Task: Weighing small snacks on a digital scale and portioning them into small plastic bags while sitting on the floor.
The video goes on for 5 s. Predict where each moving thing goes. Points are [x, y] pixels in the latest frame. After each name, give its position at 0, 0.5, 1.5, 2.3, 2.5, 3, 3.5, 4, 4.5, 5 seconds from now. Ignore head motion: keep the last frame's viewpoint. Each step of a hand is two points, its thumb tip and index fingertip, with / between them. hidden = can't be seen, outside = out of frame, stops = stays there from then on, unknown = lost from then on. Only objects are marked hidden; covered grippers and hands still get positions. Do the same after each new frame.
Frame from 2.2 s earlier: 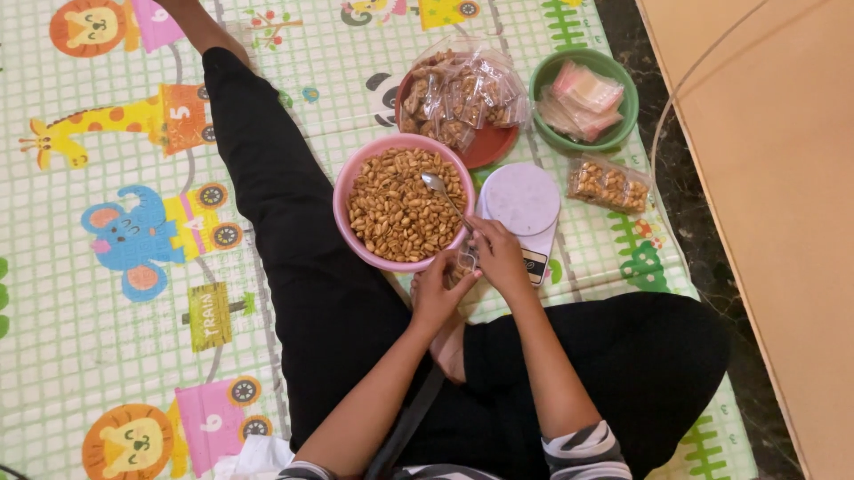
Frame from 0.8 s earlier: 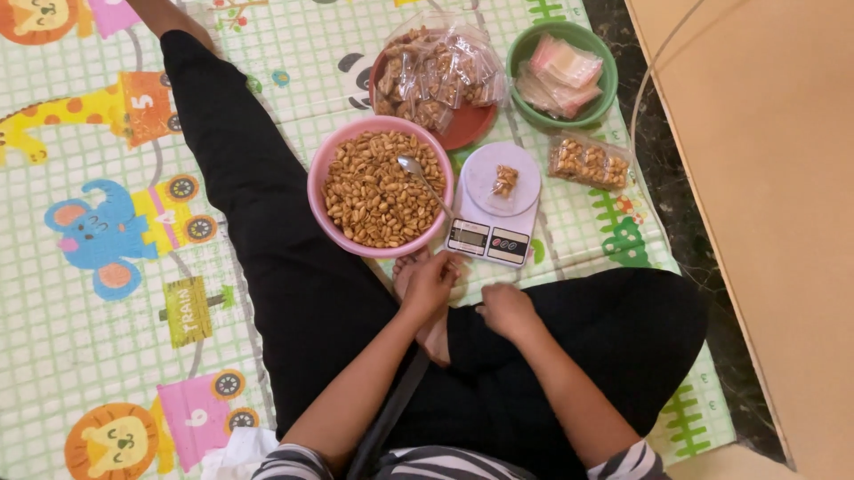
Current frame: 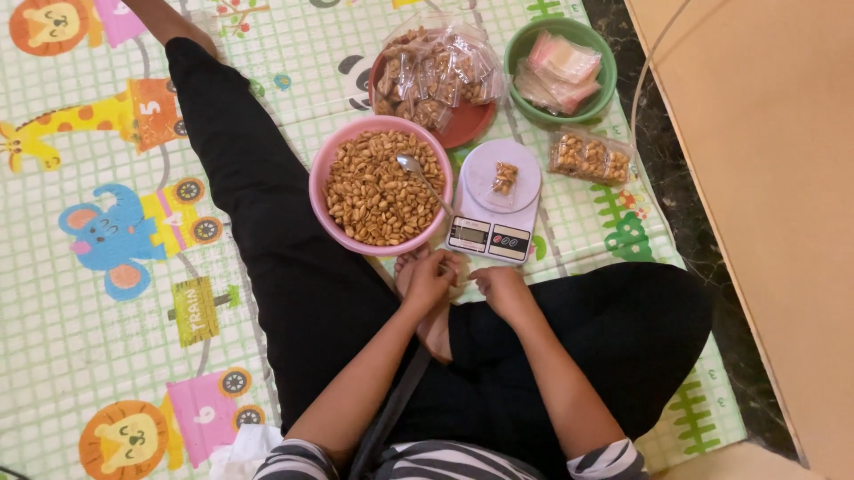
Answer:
small clear bag of nuts: [504, 181] [504, 181] [504, 181] [504, 181] [504, 181] [504, 181] [504, 181] [505, 187] [461, 264] [461, 265]
left hand: [453, 273]/[456, 264] [460, 273]/[458, 265] [461, 273]/[458, 266] [460, 272]/[459, 266] [462, 273]/[459, 267] [462, 272]/[460, 268] [461, 271]/[459, 268] [459, 271]/[456, 259] [468, 275]/[454, 237] [480, 278]/[465, 260]
right hand: [486, 291]/[471, 279] [485, 276]/[477, 270] [484, 270]/[494, 246] [479, 271]/[495, 245] [481, 270]/[498, 240] [492, 243]/[501, 224] [503, 238]/[508, 212] [500, 226]/[504, 205] [461, 264]/[461, 258] [463, 233]/[465, 225]

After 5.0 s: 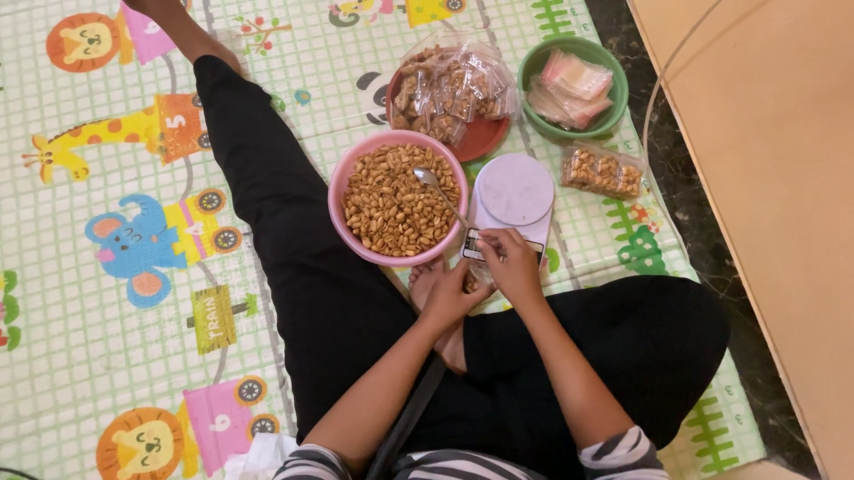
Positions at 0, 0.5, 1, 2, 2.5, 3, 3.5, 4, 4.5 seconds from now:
small clear bag of nuts: [474, 276] [474, 281] [473, 281] [480, 285] [478, 278] [480, 277] [480, 278] [473, 288] [474, 299]
metal spoon: [440, 195] [444, 195] [525, 218] [500, 284] [515, 271] [516, 273] [521, 273] [506, 244] [439, 196]
left hand: [492, 290]/[477, 271] [489, 290]/[474, 281] [491, 288]/[479, 276] [490, 298]/[484, 273] [489, 294]/[479, 263] [488, 293]/[479, 269] [491, 291]/[483, 266] [493, 303]/[481, 270] [490, 310]/[481, 293]
right hand: [477, 245]/[479, 236] [458, 220]/[460, 219] [551, 228]/[546, 228] [498, 283]/[500, 285] [540, 264]/[528, 272] [550, 264]/[537, 269] [560, 264]/[546, 266] [540, 250]/[532, 239] [443, 225]/[438, 208]

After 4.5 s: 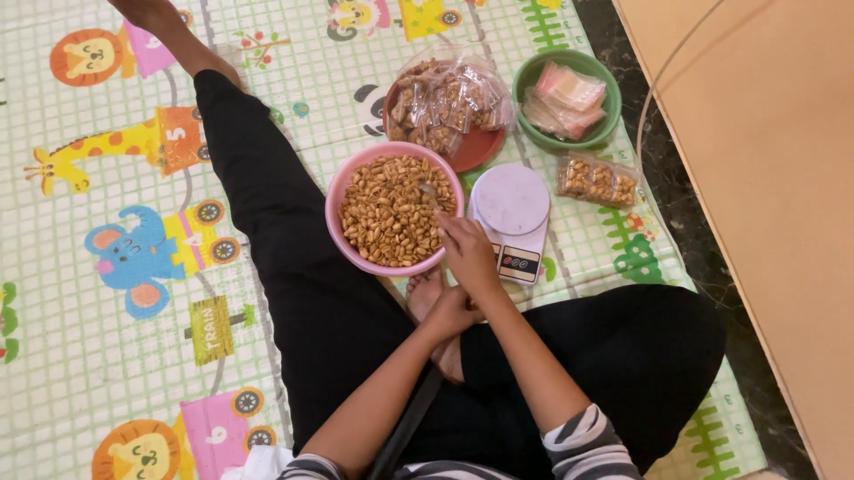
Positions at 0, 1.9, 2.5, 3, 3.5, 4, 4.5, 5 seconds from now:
small clear bag of nuts: [471, 305] [479, 299] [481, 296] [477, 298] [481, 294] [517, 199] stops
left hand: [487, 317]/[478, 300] [490, 315]/[477, 300] [494, 315]/[478, 299] [490, 314]/[475, 305] [493, 318]/[484, 277] [485, 303]/[476, 274] [478, 303]/[475, 287] [477, 300]/[472, 300]
right hand: [437, 232]/[432, 215] [804, 417]/[785, 430] unknown

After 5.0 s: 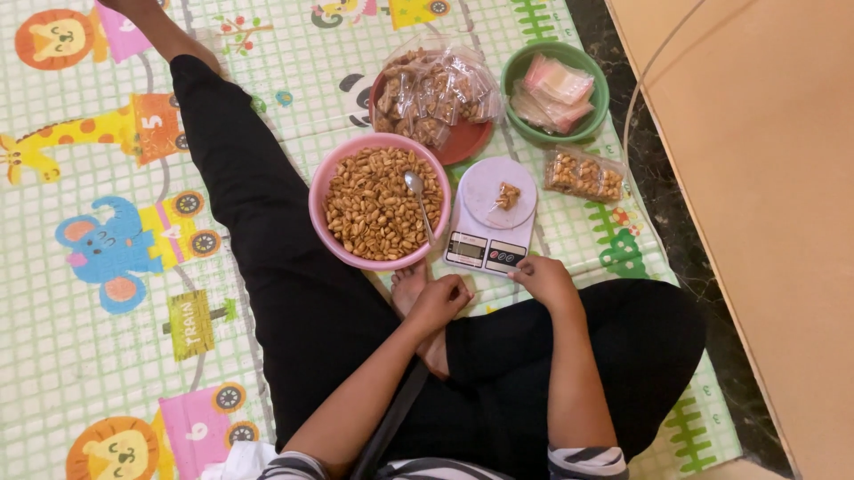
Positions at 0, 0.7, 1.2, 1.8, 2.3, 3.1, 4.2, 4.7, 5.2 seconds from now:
small clear bag of nuts: [506, 197] [506, 197] [506, 197] [506, 197] [506, 197] [506, 197] [505, 228] [450, 281] [455, 281]
left hand: [467, 297]/[462, 297] [467, 296]/[460, 299] [467, 297]/[460, 300] [466, 296]/[460, 300] [468, 298]/[460, 300] [467, 298]/[460, 300] [471, 295]/[461, 284] [469, 294]/[453, 276] [470, 295]/[457, 276]
right hand: [513, 280]/[519, 271] [515, 271]/[517, 263] [513, 264]/[512, 256] [511, 262]/[512, 253] [511, 262]/[511, 253] [512, 260]/[511, 250] [503, 246]/[500, 234] [439, 251]/[444, 242] [437, 228]/[440, 220]

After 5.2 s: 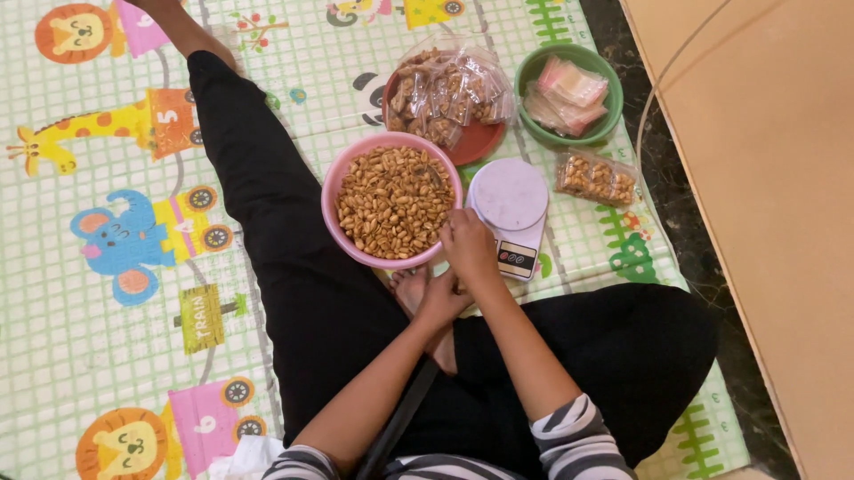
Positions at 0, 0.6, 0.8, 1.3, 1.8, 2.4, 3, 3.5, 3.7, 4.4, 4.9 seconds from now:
metal spoon: [440, 200] [514, 277] [499, 277] [502, 280] [507, 276] [505, 276] [516, 276] [519, 265] [479, 238] [426, 225] [426, 225]
left hand: [479, 295]/[466, 275] [485, 293]/[473, 268] [487, 298]/[475, 270] [485, 300]/[478, 261] [475, 287]/[473, 272] [477, 282]/[477, 264] [479, 286]/[477, 270] [474, 286]/[474, 274] [476, 287]/[475, 274] [474, 293]/[472, 283] [484, 296]/[476, 288]
right hand: [449, 228]/[451, 219] [554, 266]/[542, 266] [517, 270]/[510, 276] [520, 275]/[513, 280] [545, 272]/[533, 276] [535, 273]/[525, 277] [566, 265]/[552, 269] [570, 265]/[559, 264] [511, 246]/[500, 243] [427, 275]/[424, 251] [487, 296]/[487, 286]

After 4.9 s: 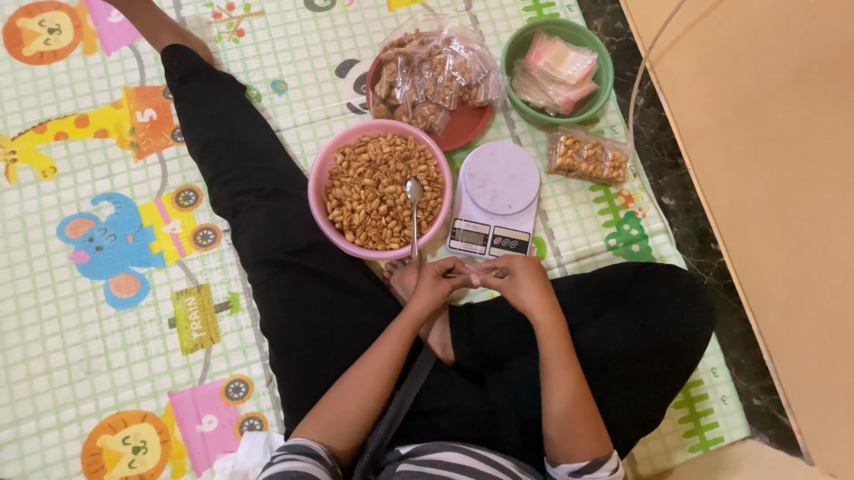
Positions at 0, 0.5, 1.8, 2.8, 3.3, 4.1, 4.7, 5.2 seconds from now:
small clear bag of nuts: [471, 275] [505, 187] stops
right hand: [480, 282]/[480, 271] [510, 195]/[511, 189] [478, 301]/[474, 295] [486, 287]/[478, 276] [543, 269]/[557, 235] [552, 305]/[616, 245] [547, 289]/[618, 251] [639, 265]/[675, 239]

